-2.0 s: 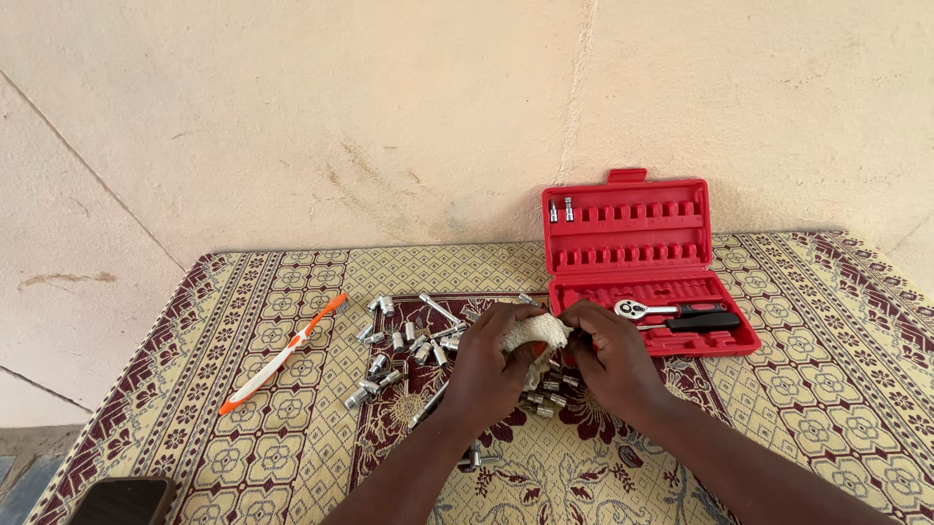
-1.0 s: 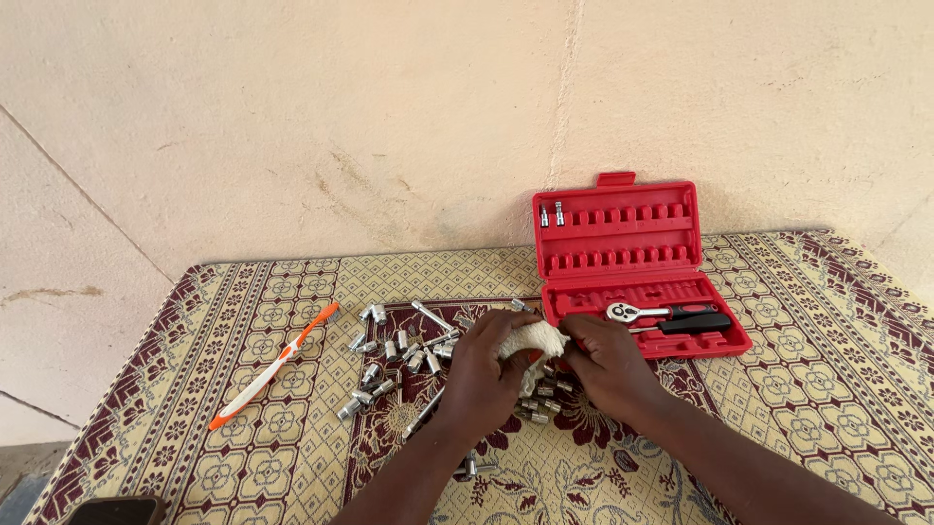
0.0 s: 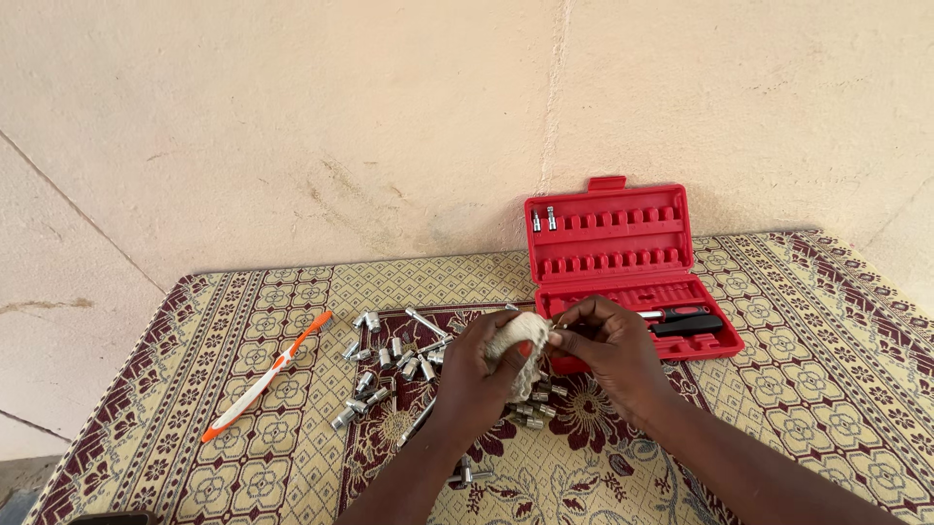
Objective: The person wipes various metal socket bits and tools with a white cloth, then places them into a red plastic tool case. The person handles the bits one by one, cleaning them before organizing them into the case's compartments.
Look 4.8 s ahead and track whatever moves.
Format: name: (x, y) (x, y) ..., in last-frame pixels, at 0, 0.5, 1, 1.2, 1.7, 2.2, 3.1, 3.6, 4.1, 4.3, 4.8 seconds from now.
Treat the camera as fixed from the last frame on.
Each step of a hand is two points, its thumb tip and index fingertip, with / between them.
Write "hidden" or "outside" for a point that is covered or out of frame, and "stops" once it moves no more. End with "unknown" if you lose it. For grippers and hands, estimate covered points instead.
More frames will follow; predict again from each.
metal socket bit: (552, 332) (556, 331) (559, 338) (552, 337) (559, 342) (562, 348) (552, 340) (552, 335) (562, 317) (546, 333) (555, 334)
right hand: (557, 336)/(560, 327) (560, 352)/(547, 334) (558, 350)/(545, 334) (558, 352)/(543, 333) (557, 350)/(545, 335) (563, 357)/(543, 334) (559, 350)/(548, 335) (553, 343)/(544, 339) (556, 327)/(550, 316) (553, 342)/(548, 321) (564, 346)/(555, 327)

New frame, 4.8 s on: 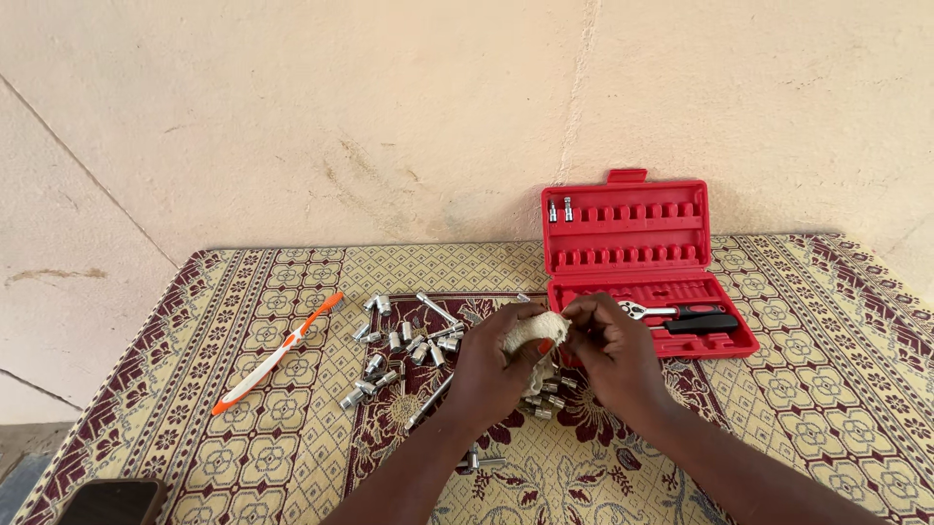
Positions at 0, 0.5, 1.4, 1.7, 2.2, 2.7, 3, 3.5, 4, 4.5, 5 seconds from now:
metal socket bit: (566, 324) (563, 325) (568, 329) (565, 327) (571, 333) (557, 327) (561, 329) (551, 322) (568, 256) (539, 205) (535, 201)
right hand: (574, 337)/(566, 317) (564, 334)/(553, 327) (570, 334)/(559, 334) (568, 335)/(558, 326) (576, 339)/(566, 336) (580, 337)/(569, 320) (579, 335)/(568, 327) (573, 331)/(562, 323) (611, 271)/(608, 259) (587, 207)/(589, 199) (585, 214)/(593, 193)

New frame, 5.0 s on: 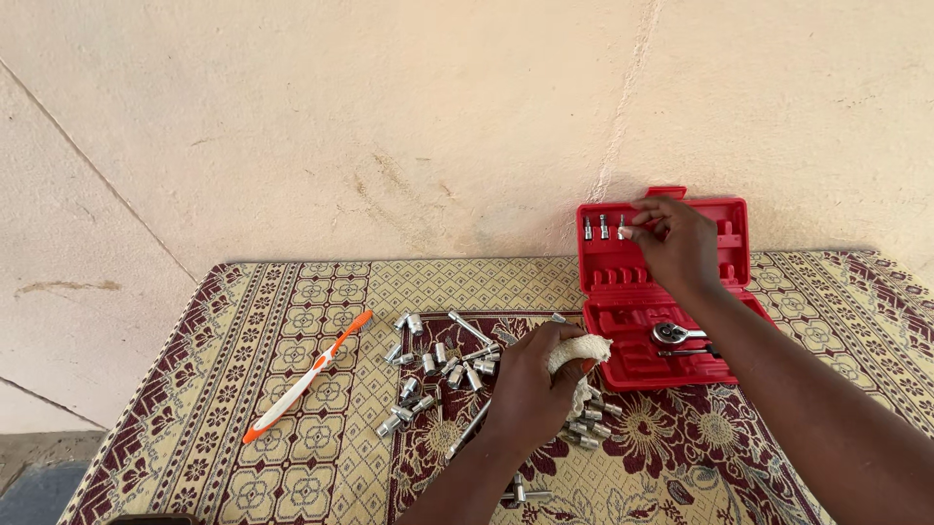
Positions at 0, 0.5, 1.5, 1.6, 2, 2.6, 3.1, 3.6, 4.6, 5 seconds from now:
white cloth: (581, 350) (582, 347) (583, 345) (581, 345) (580, 345) (549, 336) (552, 339) (564, 350) (578, 352) (574, 350)
red plastic tool case: (671, 293) (673, 315) (679, 317) (678, 316) (669, 286) stops
metal socket bit: (622, 229) (613, 263) (673, 225) stops
left hand: (590, 363)/(584, 339) (592, 358)/(586, 334) (592, 358)/(586, 332) (592, 358)/(585, 332) (594, 359)/(587, 332) (548, 326)/(546, 310) (551, 322)/(543, 305) (548, 330)/(554, 323) (588, 369)/(587, 331) (587, 364)/(584, 329)
right hand: (626, 231)/(634, 208) (614, 257)/(632, 235) (740, 246)/(738, 243) (740, 246)/(741, 237) (721, 231)/(731, 211) (636, 328)/(637, 310) (615, 388)/(586, 368) (628, 347)/(618, 335) (611, 357)/(613, 350) (616, 361)/(614, 348)

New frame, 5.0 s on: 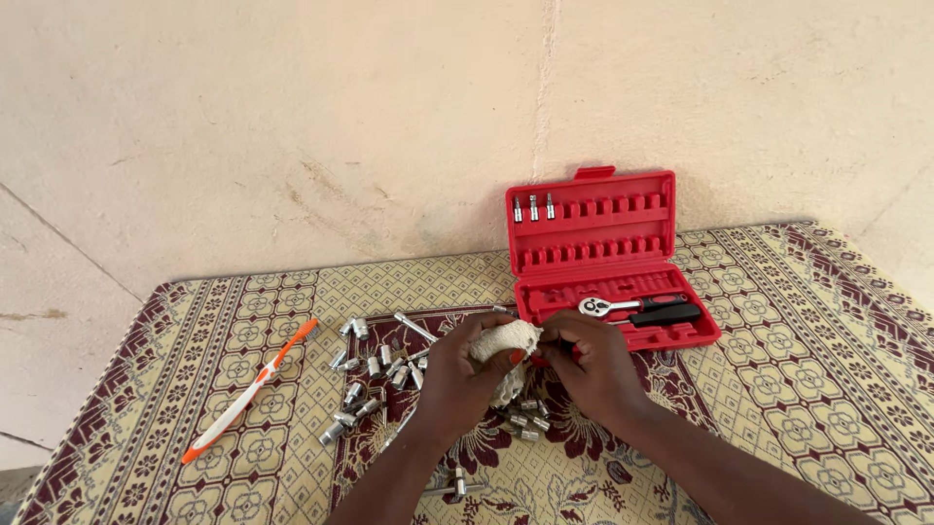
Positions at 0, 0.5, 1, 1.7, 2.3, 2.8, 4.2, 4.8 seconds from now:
metal socket bit: (539, 334) (547, 341) (546, 335) (548, 338) (550, 337) (556, 342) (538, 335) (536, 341)

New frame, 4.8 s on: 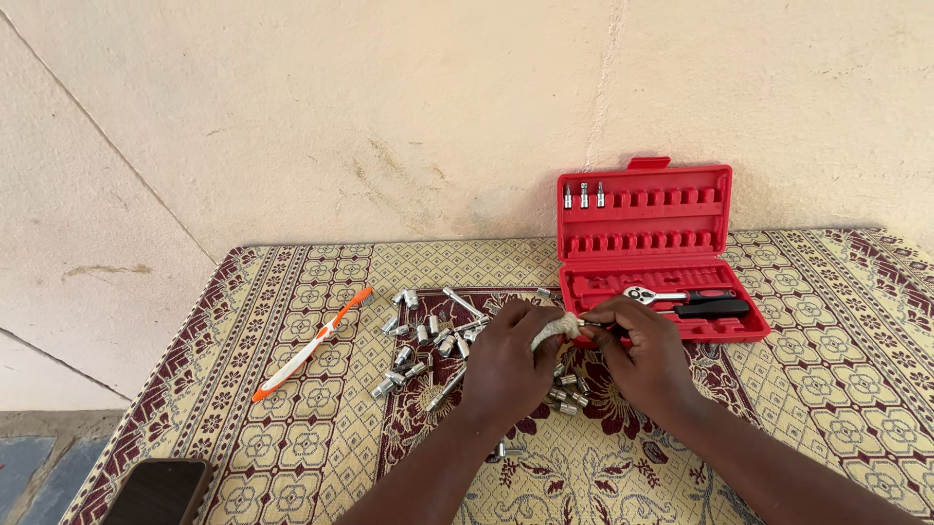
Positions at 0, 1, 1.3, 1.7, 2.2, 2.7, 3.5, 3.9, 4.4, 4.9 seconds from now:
metal socket bit: (579, 322) (586, 324) (588, 325) (587, 325) (590, 327) (581, 318) (580, 328) (589, 327) (590, 330) (595, 296)
left hand: (554, 343)/(559, 313) (559, 336)/(559, 302) (562, 340)/(564, 308) (558, 341)/(562, 312) (558, 349)/(566, 319) (545, 329)/(544, 306) (558, 324)/(556, 298) (561, 342)/(560, 309) (565, 342)/(562, 313) (561, 333)/(557, 318)
right hand: (595, 329)/(590, 318) (593, 336)/(589, 314) (591, 336)/(587, 316) (591, 335)/(576, 318) (586, 330)/(580, 346) (585, 333)/(580, 317) (585, 339)/(584, 319) (595, 341)/(588, 322) (594, 338)/(582, 320) (606, 300)/(604, 290)

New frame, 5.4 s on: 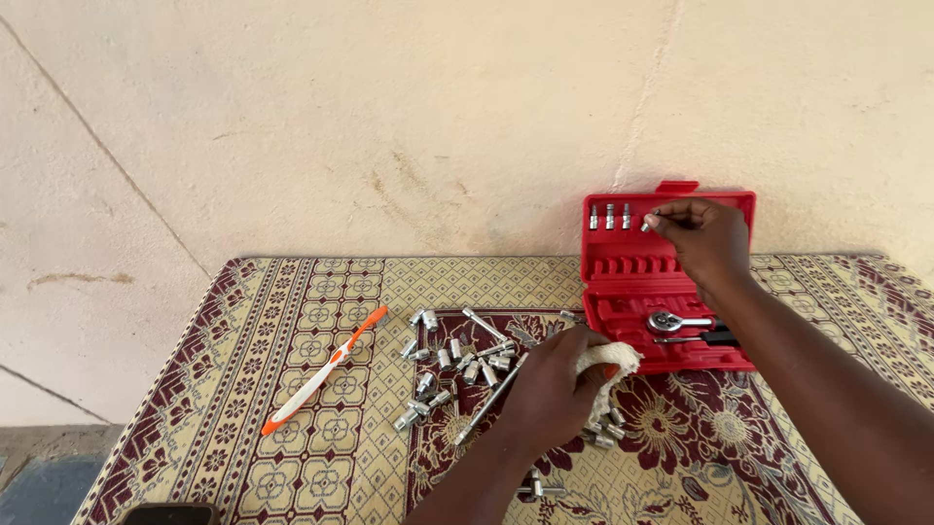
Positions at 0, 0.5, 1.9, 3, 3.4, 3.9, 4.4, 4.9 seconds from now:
white cloth: (613, 359) (615, 357) (596, 343) (589, 337) (578, 336) (572, 336) (573, 338) (587, 349)
metal socket bit: hidden hidden hidden (614, 440) (614, 440) (613, 440) (611, 439) (642, 365)
left hand: (613, 367)/(605, 346) (616, 368)/(605, 342) (597, 346)/(596, 328) (597, 340)/(591, 323) (580, 325)/(576, 314) (566, 322)/(568, 313) (570, 323)/(569, 316) (586, 333)/(586, 324)
right hand: (650, 220)/(655, 214) (643, 215)/(656, 214) (674, 274)/(683, 269) (702, 353)/(703, 335) (690, 348)/(693, 341) (604, 470)/(593, 450) (623, 457)/(624, 436) (648, 377)/(631, 363)

